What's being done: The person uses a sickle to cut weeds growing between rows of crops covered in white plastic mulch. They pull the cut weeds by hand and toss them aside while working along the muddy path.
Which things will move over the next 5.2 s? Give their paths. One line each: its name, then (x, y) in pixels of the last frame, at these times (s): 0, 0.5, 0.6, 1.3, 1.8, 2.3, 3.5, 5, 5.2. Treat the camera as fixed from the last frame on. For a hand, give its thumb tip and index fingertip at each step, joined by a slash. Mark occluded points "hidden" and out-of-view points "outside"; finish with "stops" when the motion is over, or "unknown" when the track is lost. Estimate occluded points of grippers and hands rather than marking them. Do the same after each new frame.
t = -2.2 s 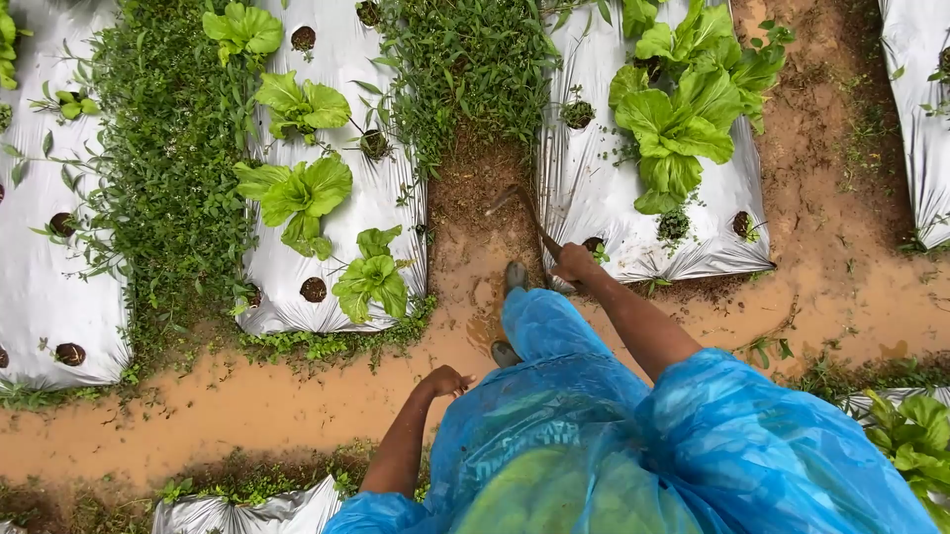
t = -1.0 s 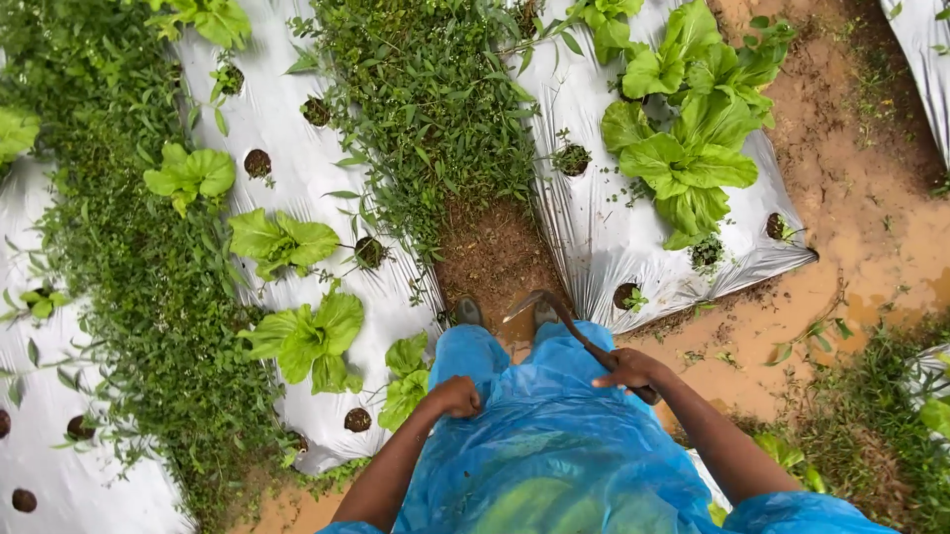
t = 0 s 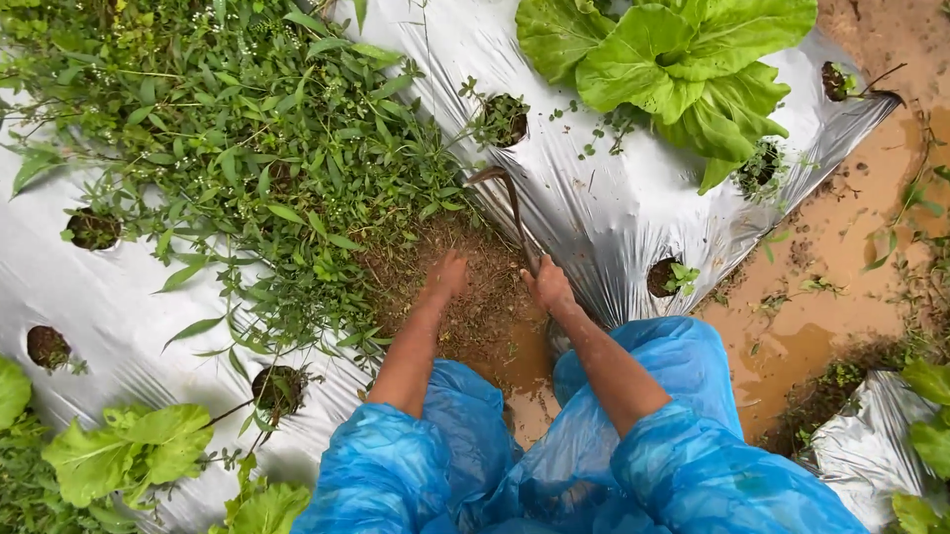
curved metal sickle: (517, 215) (484, 196) (478, 200) (478, 198) (478, 197) (483, 198) (474, 241) (484, 257) (483, 278)
left hand: (471, 274)/(468, 261) (451, 274)/(463, 253) (448, 275)/(458, 256) (449, 271)/(458, 260) (448, 270)/(456, 263) (448, 273)/(447, 261) (409, 254)/(419, 223) (431, 246)/(437, 227) (426, 242)/(427, 227)
right hand: (526, 269)/(542, 267) (524, 247)/(535, 236) (520, 251)/(529, 242) (513, 256)/(526, 253) (517, 253)/(526, 250) (516, 252)/(527, 250) (490, 302)/(497, 292) (487, 320)/(497, 313) (487, 327)/(497, 318)

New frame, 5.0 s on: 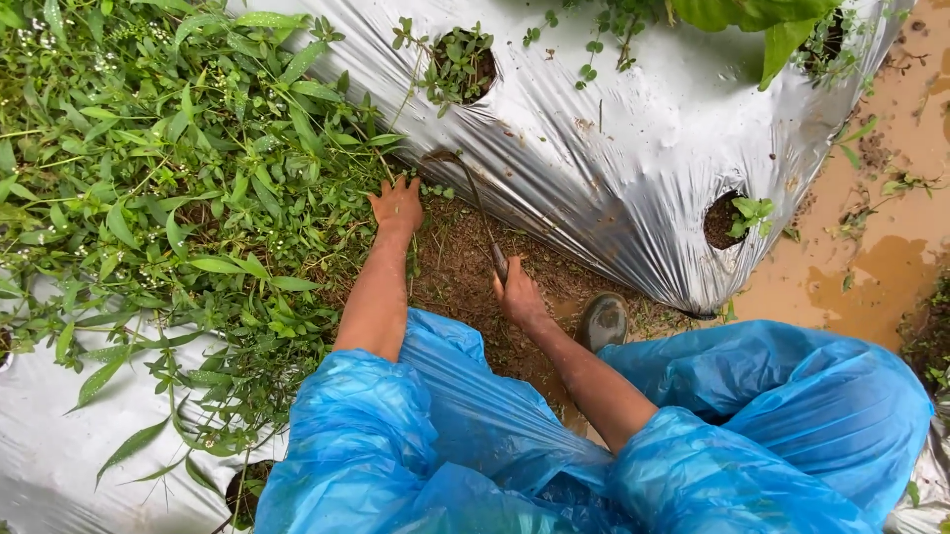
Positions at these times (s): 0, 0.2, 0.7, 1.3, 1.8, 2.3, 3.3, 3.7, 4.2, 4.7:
curved metal sickle: (478, 205) (480, 230) (482, 241) (482, 238) (474, 234) (467, 224) (463, 234) (481, 168) (462, 224) (460, 267)
left hand: (413, 203)/(417, 179) (407, 199)/(406, 182) (403, 209)/(404, 204) (407, 206)/(406, 203) (405, 204)/(405, 203) (399, 208)/(395, 205) (398, 220)/(400, 221) (397, 219)/(401, 220) (402, 223)/(408, 220) (398, 231)/(402, 235)
right hand: (492, 278)/(503, 267) (494, 285)/(503, 274) (494, 286)/(508, 267) (490, 286)/(502, 272) (486, 286)/(498, 273) (485, 279)/(493, 268) (467, 302)/(476, 294) (472, 252)/(482, 248) (466, 295)/(475, 292) (469, 324)/(474, 321)

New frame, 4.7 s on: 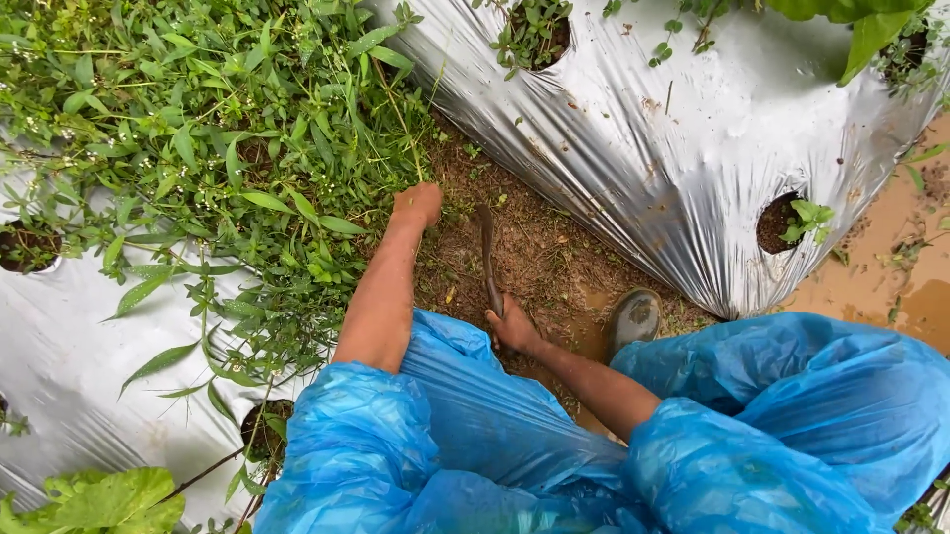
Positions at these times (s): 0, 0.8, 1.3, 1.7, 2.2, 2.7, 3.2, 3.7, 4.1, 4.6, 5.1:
curved metal sickle: (487, 252) (496, 217) (490, 249) (558, 150) (513, 192) (472, 221) (523, 92) (460, 175) (448, 217) (472, 132) (459, 195)
left hand: (430, 209)/(434, 214) (423, 202)/(426, 208) (428, 200)/(430, 202) (425, 200)/(432, 191) (377, 197)/(378, 190) (375, 221)/(374, 218) (419, 212)/(409, 198) (417, 203)/(412, 194) (418, 203)/(411, 193) (413, 206)/(406, 196) (411, 205)/(403, 195)
right hand: (488, 309)/(492, 307) (498, 282)/(504, 277) (491, 314)/(500, 304) (515, 231)/(522, 225) (503, 269)/(510, 265) (465, 287)/(470, 283) (477, 176)/(492, 170) (465, 241)/(471, 239) (452, 264)/(456, 260) (468, 211)/(477, 208) (472, 254)/(476, 250)

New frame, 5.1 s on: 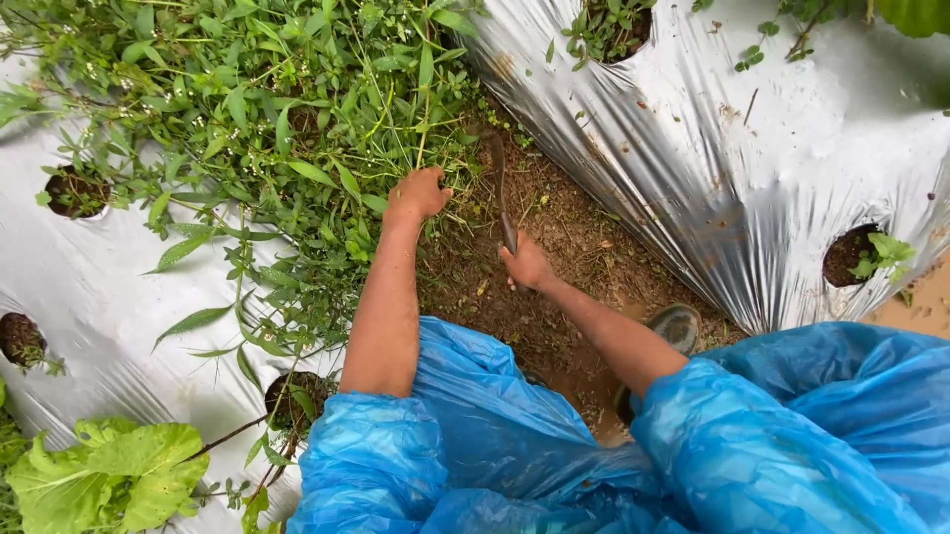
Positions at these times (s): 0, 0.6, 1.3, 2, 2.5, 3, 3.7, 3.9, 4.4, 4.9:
curved metal sickle: (499, 185) (498, 219) (489, 207) (504, 218) (507, 170) (548, 127) (547, 164) (523, 248) (514, 238) (509, 222)
left hand: (450, 191)/(442, 180) (449, 192)/(446, 178) (442, 206)/(428, 163) (431, 196)/(416, 194) (432, 197)/(420, 196) (424, 203)/(423, 197) (420, 211)/(424, 198) (418, 211)/(425, 197) (425, 210)/(425, 208) (426, 215)/(428, 196)
right hand: (505, 248)/(509, 244) (498, 278)/(498, 279) (489, 279)/(505, 268) (493, 284)/(497, 283) (487, 248)/(498, 244) (510, 213)/(515, 211) (509, 252)/(519, 249) (515, 319)/(522, 316) (505, 310)/(511, 302) (504, 278)/(513, 274)

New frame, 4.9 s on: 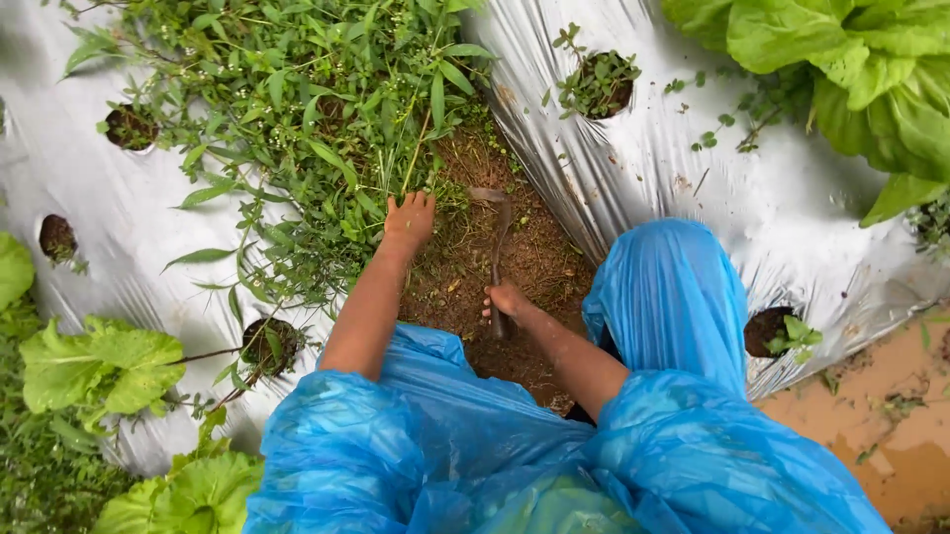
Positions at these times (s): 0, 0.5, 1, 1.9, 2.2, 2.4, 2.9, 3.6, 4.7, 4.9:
curved metal sickle: (500, 237) (498, 229) (506, 204) (530, 149) (499, 235) (508, 196) (501, 223) (513, 214) (521, 178) (553, 139)
left hand: (426, 215)/(432, 198) (417, 171)/(424, 154) (470, 190)/(443, 167) (423, 203)/(427, 191) (419, 207)/(424, 195) (418, 208)/(424, 196) (410, 213)/(418, 202) (435, 223)/(438, 173) (443, 204)/(448, 195) (438, 203)/(440, 188)
right hand: (484, 286)/(494, 285) (486, 267)/(495, 264) (493, 254)/(512, 248) (496, 206)/(499, 209) (484, 284)/(483, 284) (493, 250)/(496, 251) (492, 275)/(495, 275) (494, 272)/(502, 265) (492, 236)/(494, 239) (507, 196)/(511, 199)

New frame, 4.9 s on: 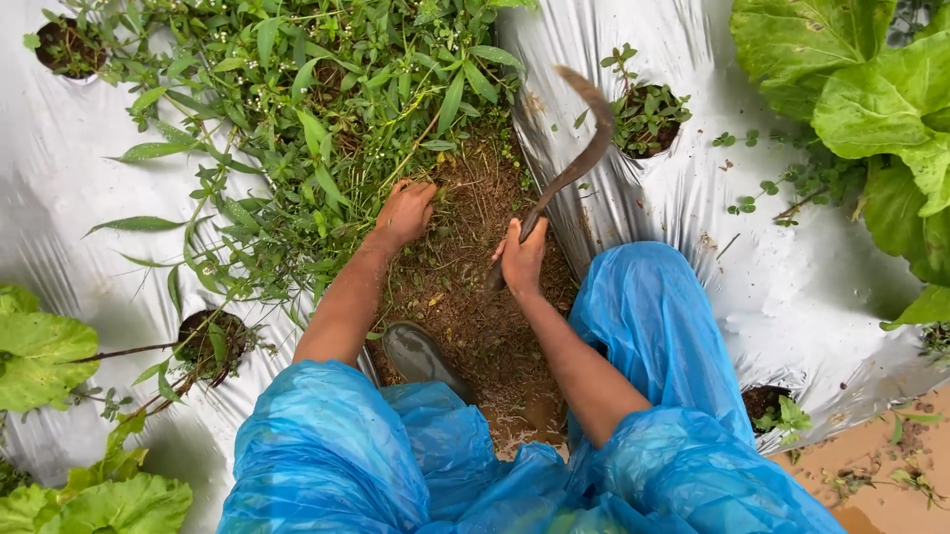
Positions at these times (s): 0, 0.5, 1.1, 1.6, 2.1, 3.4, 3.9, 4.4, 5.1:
curved metal sickle: (576, 168) (485, 226) (493, 234) (473, 224) (512, 180) (516, 126) (482, 204) (472, 182) (490, 143)
left hand: (432, 206)/(437, 190) (406, 209)/(419, 194) (413, 213)/(421, 204) (401, 210)/(404, 210) (393, 213)/(406, 166) (411, 214)/(403, 180) (407, 215)/(397, 181) (405, 220)/(395, 194) (428, 206)/(428, 161)
right hand: (514, 219)/(517, 222) (472, 288)/(476, 288) (479, 295)/(491, 286) (456, 283)/(457, 284) (481, 247)/(482, 253) (471, 198)/(475, 199) (461, 273)/(464, 277) (460, 248)/(464, 252) (486, 218)/(498, 220)

